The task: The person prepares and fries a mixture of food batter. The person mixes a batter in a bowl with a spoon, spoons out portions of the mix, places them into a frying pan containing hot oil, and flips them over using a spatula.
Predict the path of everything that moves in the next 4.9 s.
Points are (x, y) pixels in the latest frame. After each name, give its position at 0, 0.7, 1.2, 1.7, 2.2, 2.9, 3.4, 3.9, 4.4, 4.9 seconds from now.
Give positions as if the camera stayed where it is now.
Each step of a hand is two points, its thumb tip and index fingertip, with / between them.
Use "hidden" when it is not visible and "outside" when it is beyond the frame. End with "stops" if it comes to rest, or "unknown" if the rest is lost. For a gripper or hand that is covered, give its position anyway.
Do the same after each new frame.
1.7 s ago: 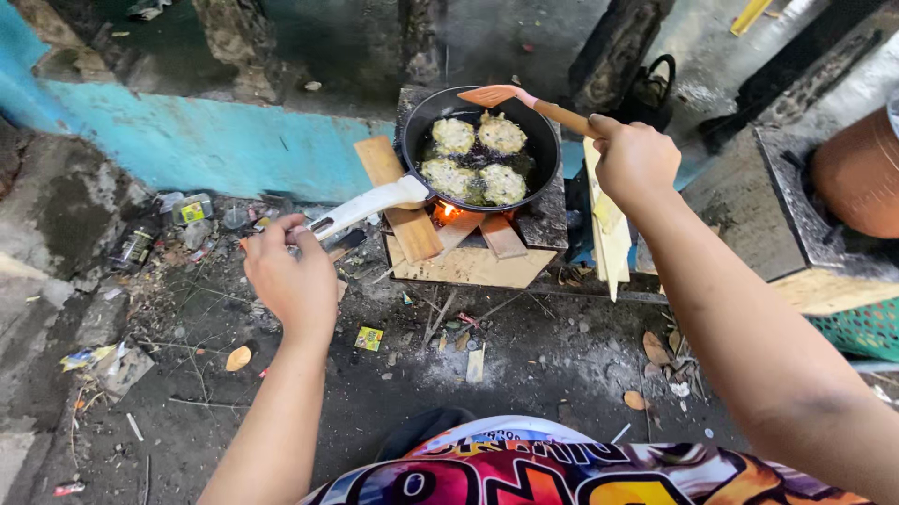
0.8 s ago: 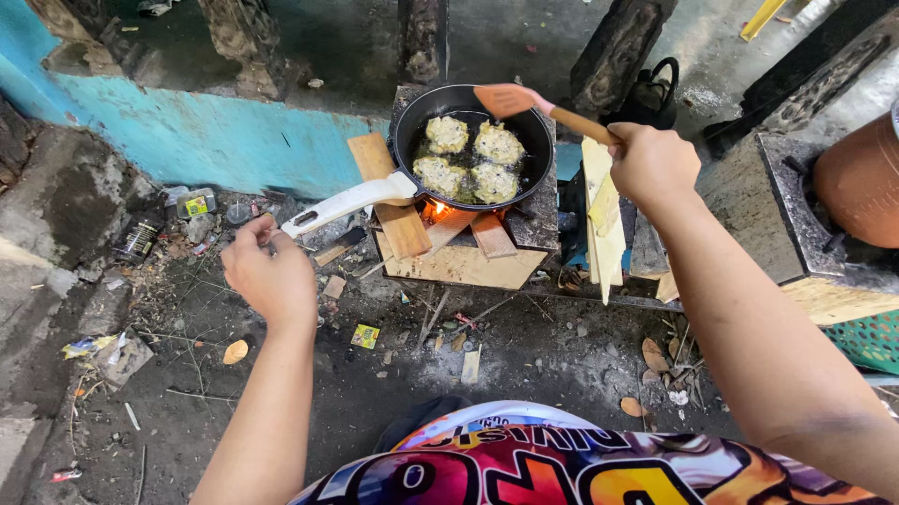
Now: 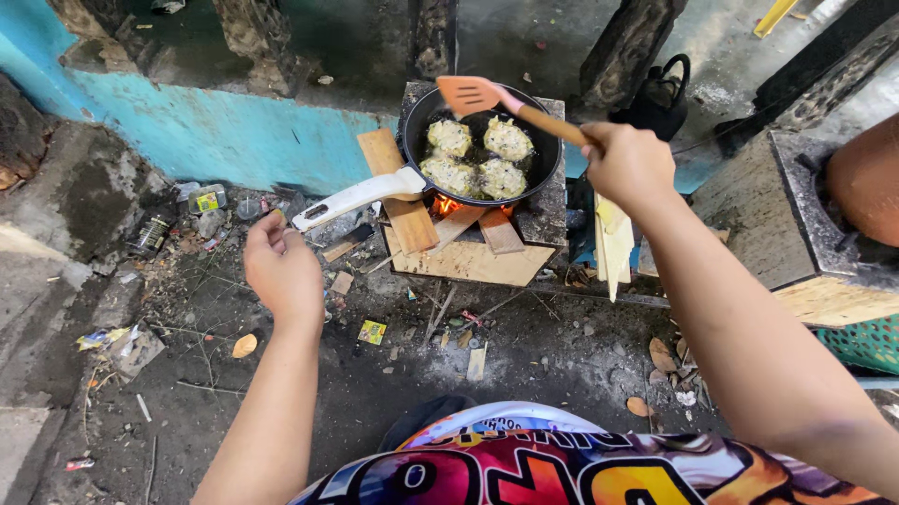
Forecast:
pink slotted spatula with wooden handle: (523, 111) (504, 148) (540, 143) (576, 164) (601, 173) (615, 180) (602, 177) (606, 171) (600, 173) (561, 160)
narrow pale firewood strip: (454, 226) (454, 226) (454, 226) (454, 226) (444, 214) stops
flat reddish firewood slat: (500, 233) (500, 233) (500, 233) (500, 233) (500, 233) (500, 233) (495, 217) (490, 217) stops
left hand: (287, 231)/(277, 216) (289, 236)/(277, 220) (332, 262)/(329, 259) (417, 261)/(410, 252) (425, 241)/(424, 243) (448, 236)/(451, 241) (488, 239)/(489, 246) (490, 239)/(491, 245) (490, 234)/(488, 234) (450, 265)/(452, 257)
right hand: (584, 147)/(582, 129) (567, 187)/(563, 168) (601, 196)/(602, 174) (608, 244)/(609, 230) (627, 255)/(626, 240) (640, 265)/(639, 250) (631, 261)/(629, 245) (635, 255)/(632, 239) (632, 255)/(630, 239) (634, 217)/(635, 198)

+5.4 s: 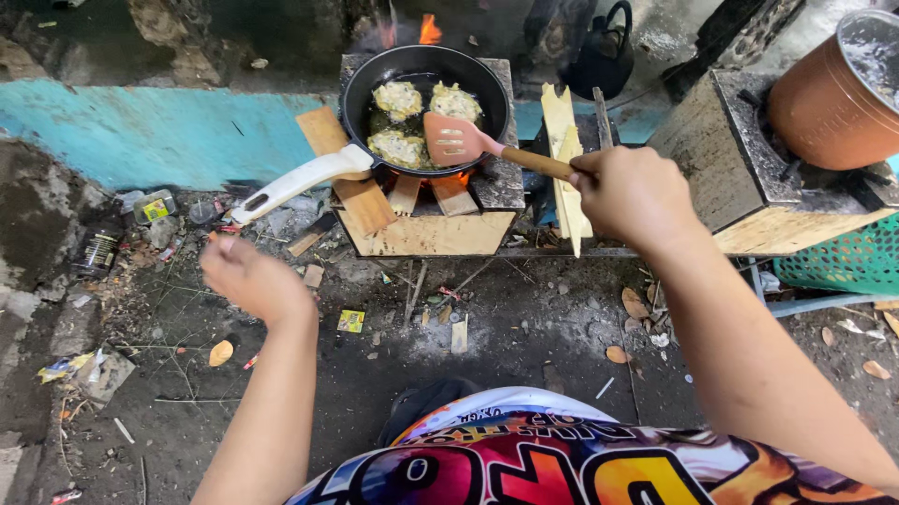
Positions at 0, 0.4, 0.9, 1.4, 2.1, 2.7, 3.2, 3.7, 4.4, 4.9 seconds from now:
pink slotted spatula with wooden handle: (506, 151) (490, 151) (491, 148) (485, 144) (464, 147) (448, 150) (455, 158) (466, 126) (463, 142) (449, 163)
batter fritter: (398, 147) (398, 147) (398, 147) (386, 145) (376, 152) (373, 157) (357, 144) (359, 153) stops
left hand: (223, 238)/(221, 238) (261, 208)/(216, 187) (253, 209)/(215, 189) (257, 213)/(224, 192) (262, 219)/(229, 194) stops
right hand: (572, 178)/(574, 169) (540, 184)/(549, 190) (553, 182)/(561, 179) (556, 183)/(563, 178) (534, 189)/(534, 179) (527, 185)/(525, 171) (531, 193)/(533, 180) (520, 165)/(519, 157) (524, 174)/(523, 168) (518, 174)/(508, 170)

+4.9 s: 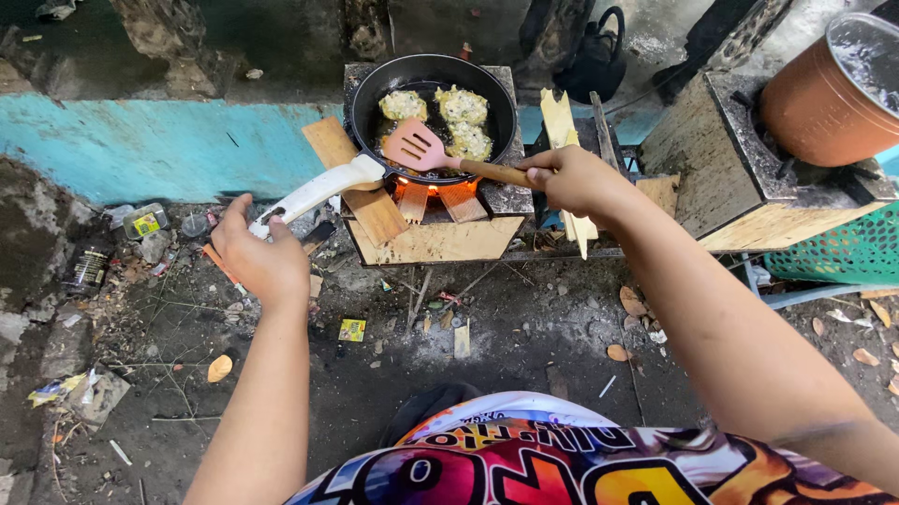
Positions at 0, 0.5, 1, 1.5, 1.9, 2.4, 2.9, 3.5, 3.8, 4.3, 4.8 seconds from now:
pink slotted spatula with wooden handle: (462, 164) (464, 170) (463, 170) (468, 138) (450, 162) (449, 159) (449, 161) (437, 150) (438, 163) stops
left hand: (276, 225)/(244, 199) (277, 226)/(252, 200) (277, 223)/(258, 202) (292, 215)/(276, 199) (310, 209)/(286, 197) stops
right hand: (532, 174)/(520, 171) (531, 176)/(512, 171) (533, 178)/(510, 172) (536, 164)/(517, 144) (507, 185)/(494, 170) (503, 177)/(489, 168) (513, 182)/(464, 158) (496, 178)/(479, 158) (492, 191)/(472, 177) (504, 170)/(441, 158) (504, 176)/(430, 157)

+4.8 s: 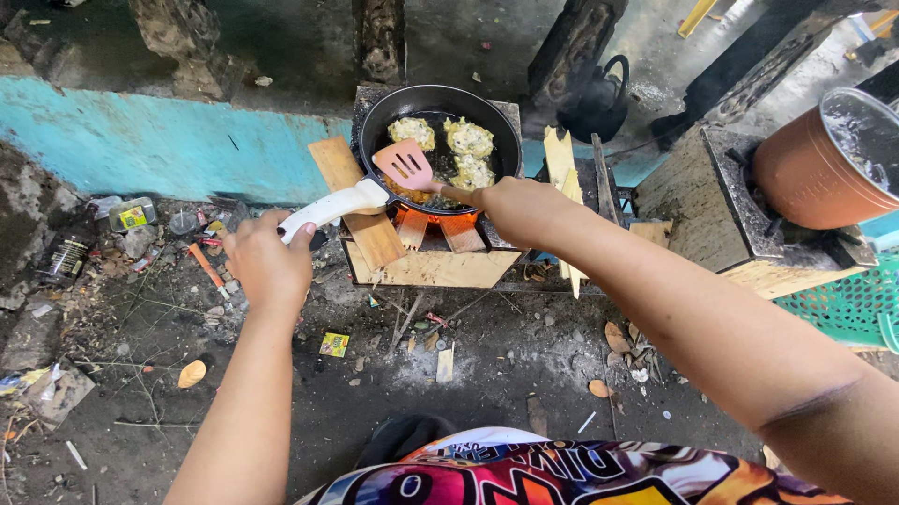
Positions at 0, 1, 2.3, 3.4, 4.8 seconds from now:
pink slotted spatula with wooden handle: (442, 189) (443, 186) (469, 180) (495, 155) (468, 125)
batter fritter: (412, 133) (412, 133) (412, 133) (412, 133) (378, 113)
left hand: (309, 230)/(289, 218) (308, 228)/(289, 218) (309, 222)/(292, 211) (324, 223)/(305, 209) (279, 314)/(242, 301)
right hand: (512, 213)/(440, 187) (494, 216)/(482, 199) (534, 189)/(524, 174) (542, 161)/(534, 153) (517, 151)/(516, 139)

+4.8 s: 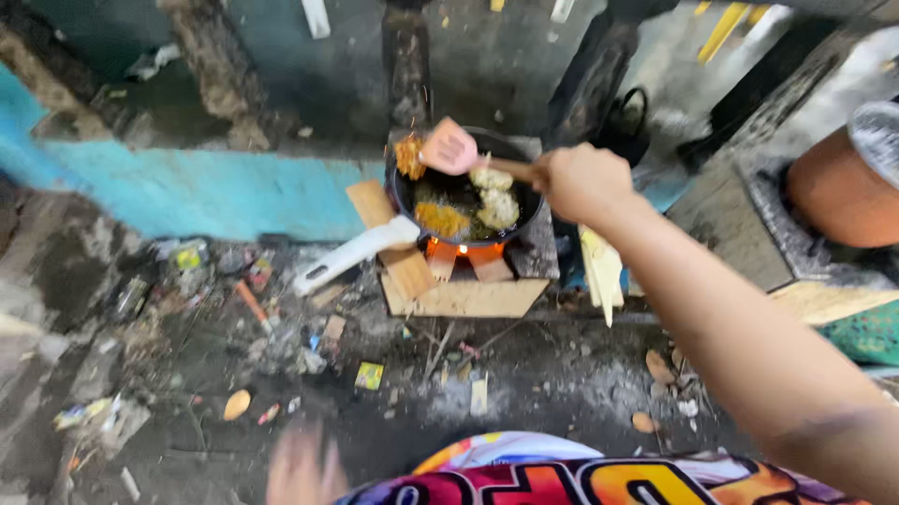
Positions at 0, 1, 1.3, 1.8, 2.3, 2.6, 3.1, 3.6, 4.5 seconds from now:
pink slotted spatula with wooden handle: (492, 163) (493, 170) (515, 183) (469, 136) (473, 146) (455, 144) (470, 149) (475, 156) (476, 199)
batter fritter: (410, 156) (432, 190) stops
left hand: (316, 340)/(283, 327) (299, 272)/(281, 270) (295, 275)/(282, 274) (299, 276)/(285, 274) (295, 274)/(282, 274) (286, 282)/(276, 281) (264, 364)/(251, 355) (260, 317)/(253, 308) (277, 280)/(276, 281)
right hand: (538, 185)/(537, 174) (535, 192)/(537, 177) (565, 200)/(568, 185) (544, 175)/(522, 157) (551, 172)/(525, 159) (523, 188)/(495, 162) (533, 196)/(508, 170) (551, 198)/(525, 173) (529, 207)/(516, 200)

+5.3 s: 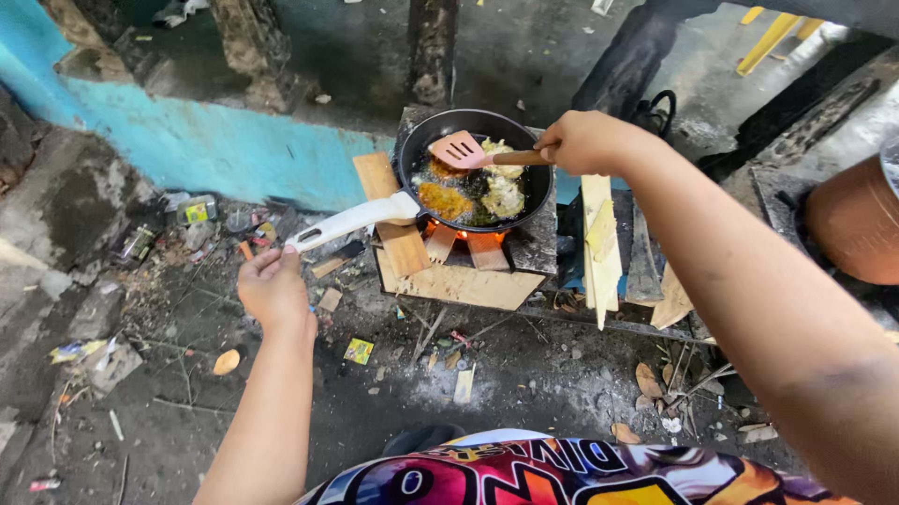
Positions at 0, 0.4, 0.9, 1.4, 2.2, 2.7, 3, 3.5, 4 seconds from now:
pink slotted spatula with wooden handle: (494, 159) (477, 176) (478, 176) (473, 173) (485, 154) (474, 172) (475, 169) (476, 171) (472, 183)
right hand: (550, 155)/(538, 151) (518, 188)/(507, 186) (531, 173)/(528, 185) (521, 176)/(509, 182) (537, 158)/(528, 157) (524, 183)/(509, 189) (518, 171)/(529, 183) (519, 181)/(510, 184) (520, 203)/(511, 203)

